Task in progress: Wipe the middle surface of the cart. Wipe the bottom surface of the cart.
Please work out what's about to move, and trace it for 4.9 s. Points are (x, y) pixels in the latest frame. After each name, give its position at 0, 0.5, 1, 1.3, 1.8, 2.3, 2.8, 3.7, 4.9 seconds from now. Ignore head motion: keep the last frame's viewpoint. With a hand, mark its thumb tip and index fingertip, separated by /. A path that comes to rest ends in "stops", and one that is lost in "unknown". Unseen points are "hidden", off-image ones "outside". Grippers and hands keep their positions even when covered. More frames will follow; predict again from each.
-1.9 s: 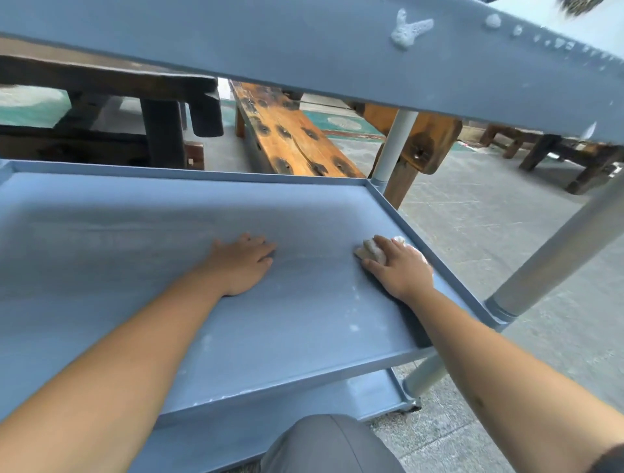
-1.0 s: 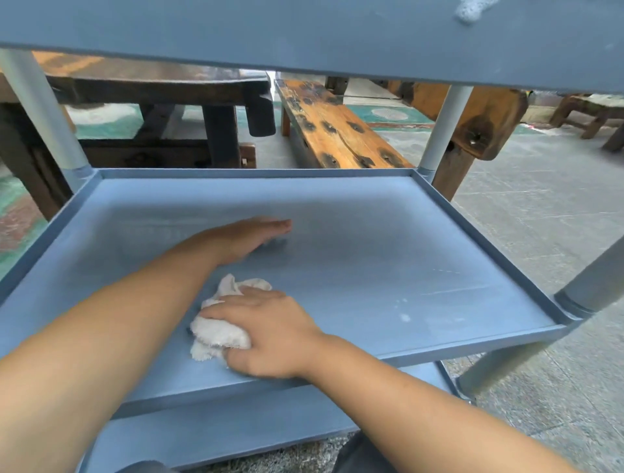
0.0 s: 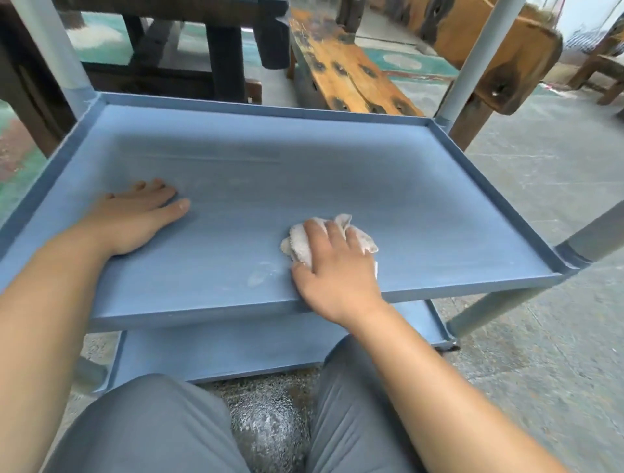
white towel: (327, 242) (218, 247) (79, 250) outside outside (188, 341) (197, 343) (342, 274) (277, 266)
left hand: (189, 201)/(175, 183) (82, 246)/(79, 221) outside/(24, 198) outside/(13, 210) outside/(23, 249) (175, 373)/(169, 344) (181, 357)/(182, 337) (220, 344)/(209, 315) (176, 357)/(151, 329)
right hand: (298, 261)/(307, 224) (180, 282)/(197, 235) (23, 317)/(37, 254) outside (29, 445)/outside (200, 351)/(177, 331) (200, 358)/(187, 333) (330, 275)/(349, 262) (271, 270)/(273, 263)

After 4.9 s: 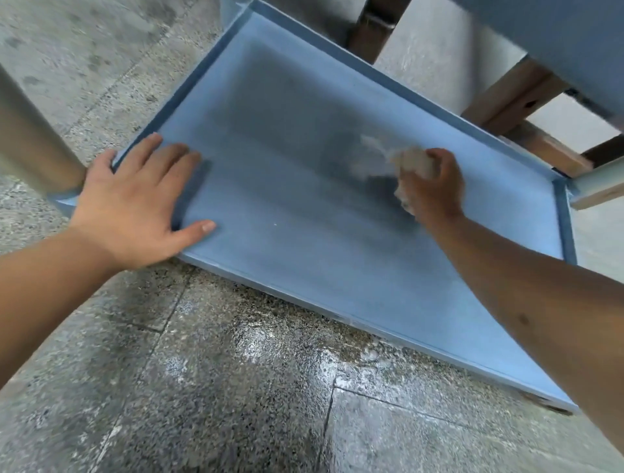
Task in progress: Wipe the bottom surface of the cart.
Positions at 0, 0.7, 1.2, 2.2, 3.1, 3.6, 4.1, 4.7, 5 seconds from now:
white towel: (413, 170) (326, 128) (192, 198) (420, 209) (181, 191) (351, 191) (277, 196) (182, 197) (123, 203)
left hand: (214, 220)/(193, 156) (218, 224)/(195, 150) (209, 201)/(181, 135) (391, 293)/(386, 223) (199, 181)/(155, 135) (197, 165)/(146, 145) (201, 184)/(169, 155) (185, 101)/(175, 138) (176, 79)/(160, 118)
right hand: (402, 171)/(410, 162) (314, 128)/(324, 113) (189, 219)/(173, 180) (415, 216)/(424, 217) (180, 209)/(165, 184) (343, 202)/(353, 180) (276, 209)/(284, 183) (152, 220)/(171, 189) (108, 219)/(128, 192)

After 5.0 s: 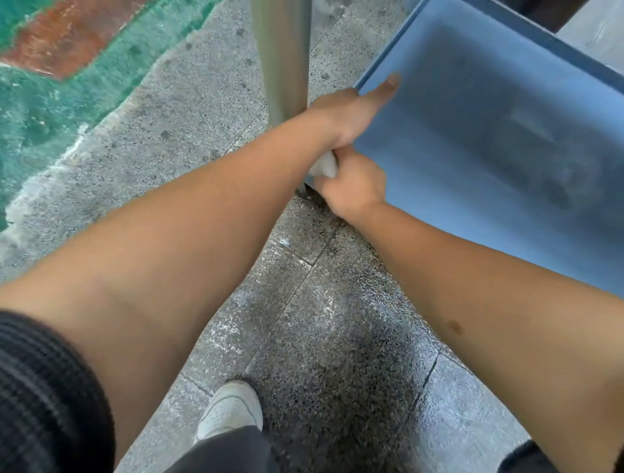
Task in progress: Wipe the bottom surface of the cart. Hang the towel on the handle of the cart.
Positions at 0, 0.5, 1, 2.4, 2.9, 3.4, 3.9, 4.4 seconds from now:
white towel: (326, 164) (327, 185) (388, 262) hidden hidden hidden hidden hidden
left hand: (399, 74)/(361, 101) (399, 91)/(353, 103) (372, 169)/(354, 141) unknown
right hand: (316, 174)/(328, 156) (327, 223)/(323, 218) (409, 288)/(379, 271) unknown

